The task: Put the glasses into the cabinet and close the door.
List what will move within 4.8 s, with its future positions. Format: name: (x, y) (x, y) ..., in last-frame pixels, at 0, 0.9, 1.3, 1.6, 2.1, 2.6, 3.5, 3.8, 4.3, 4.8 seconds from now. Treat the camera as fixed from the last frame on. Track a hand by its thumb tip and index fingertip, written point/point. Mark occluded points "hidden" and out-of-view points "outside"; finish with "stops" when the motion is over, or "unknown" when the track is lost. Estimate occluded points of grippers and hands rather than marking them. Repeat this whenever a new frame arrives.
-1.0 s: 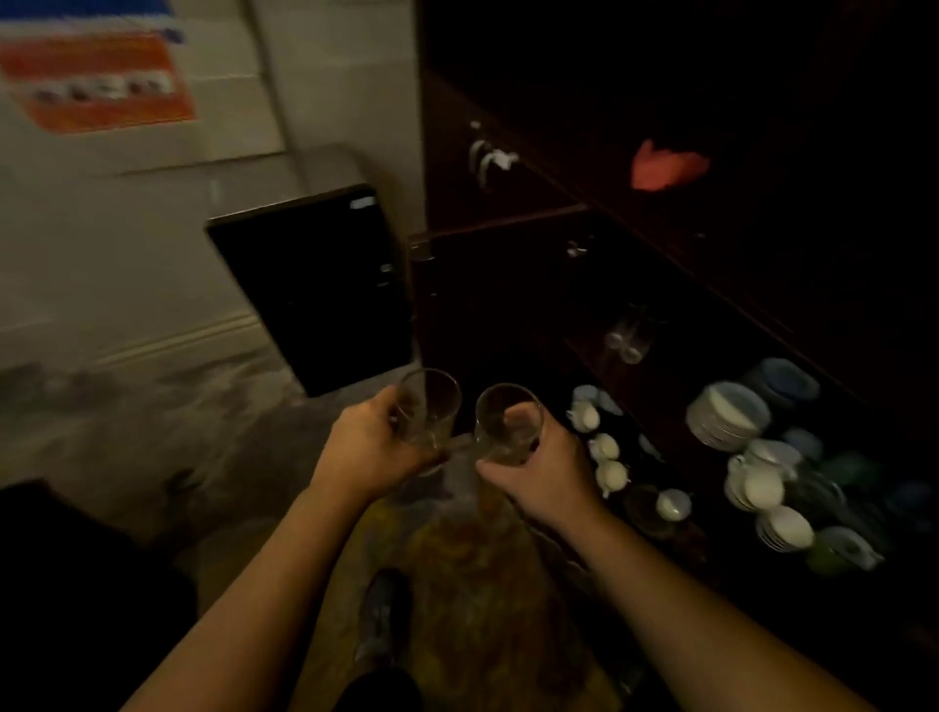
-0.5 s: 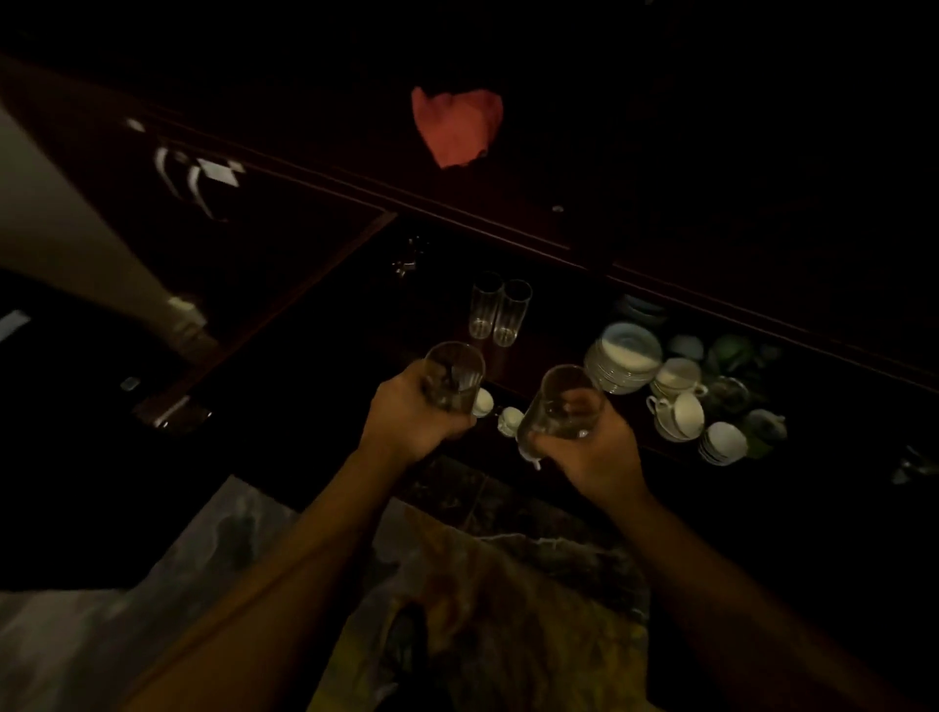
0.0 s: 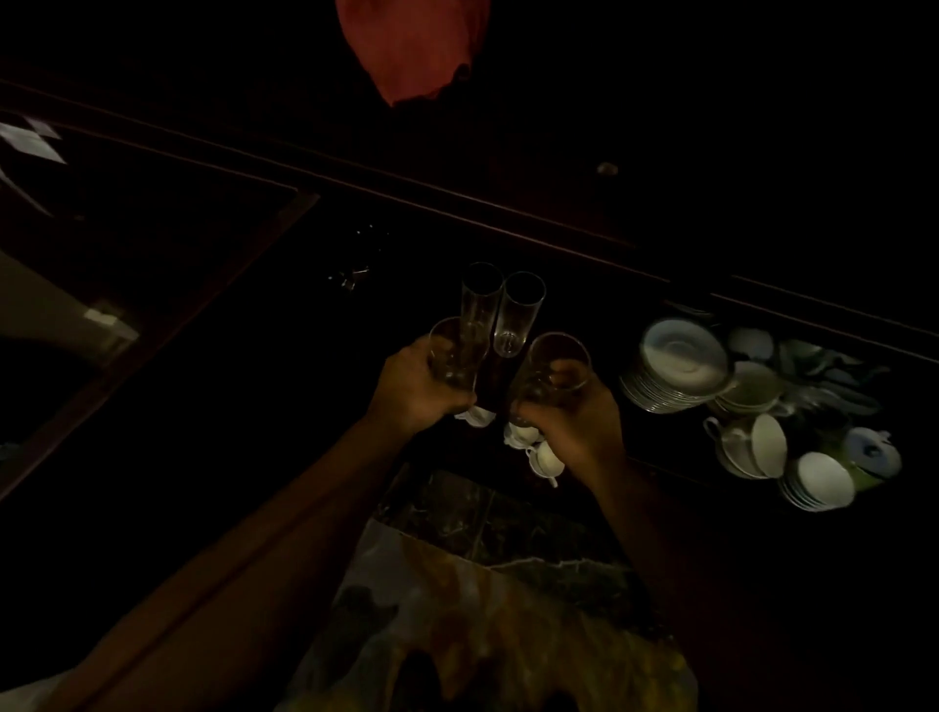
clear drinking glass: (456, 357) (472, 333) (475, 328) (474, 325) (475, 323) (475, 334) (475, 334) (475, 334) hidden hidden
clear drinking glass: (550, 376) (517, 345) (515, 342) (517, 338) (517, 336) (514, 341) (514, 341) (514, 341) hidden hidden
dark wooden cabinet door: (205, 426) (205, 426) (205, 426) (205, 426) (205, 426) (205, 426) (294, 485) (317, 487) (444, 443) (440, 408)
left hand: (480, 402)/(455, 353) (479, 366)/(468, 326) (484, 372)/(456, 303) (481, 365)/(469, 301) (488, 358)/(473, 301) (470, 373)/(446, 327) outside outside outside/(530, 693) (673, 488)/(638, 490)
right hand: (514, 408)/(538, 375) (489, 367)/(511, 342) (492, 381)/(519, 330) (495, 375)/(519, 324) (497, 372)/(523, 325) (488, 364)/(524, 339) outside outside (534, 683)/(502, 585) (793, 517)/(764, 448)

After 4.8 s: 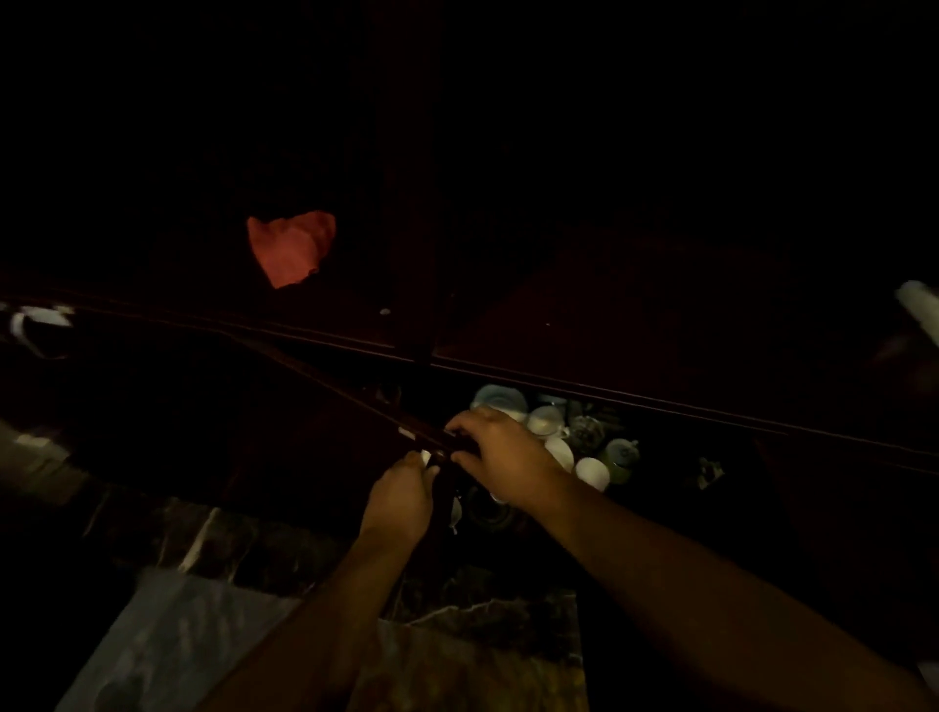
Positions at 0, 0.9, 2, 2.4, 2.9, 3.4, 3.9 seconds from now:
dark wooden cabinet door: (330, 462) (348, 438) (296, 435) stops
dark wooden cabinet door with white label: (844, 565) (746, 641) (691, 619) (614, 548) (576, 511) (571, 492) (576, 480)
left hand: (433, 465)/(422, 473) (489, 444)/(455, 430) (663, 597)/(650, 553) (544, 490)/(553, 466) (468, 421)/(460, 351) (456, 436)/(460, 352) (458, 433)/(461, 352)
right hand: (453, 455)/(445, 429) (739, 539)/(756, 512) (588, 634)/(618, 591) (519, 524)/(522, 504) (510, 463)/(510, 479) (505, 421)/(503, 432) (505, 418)/(510, 413)

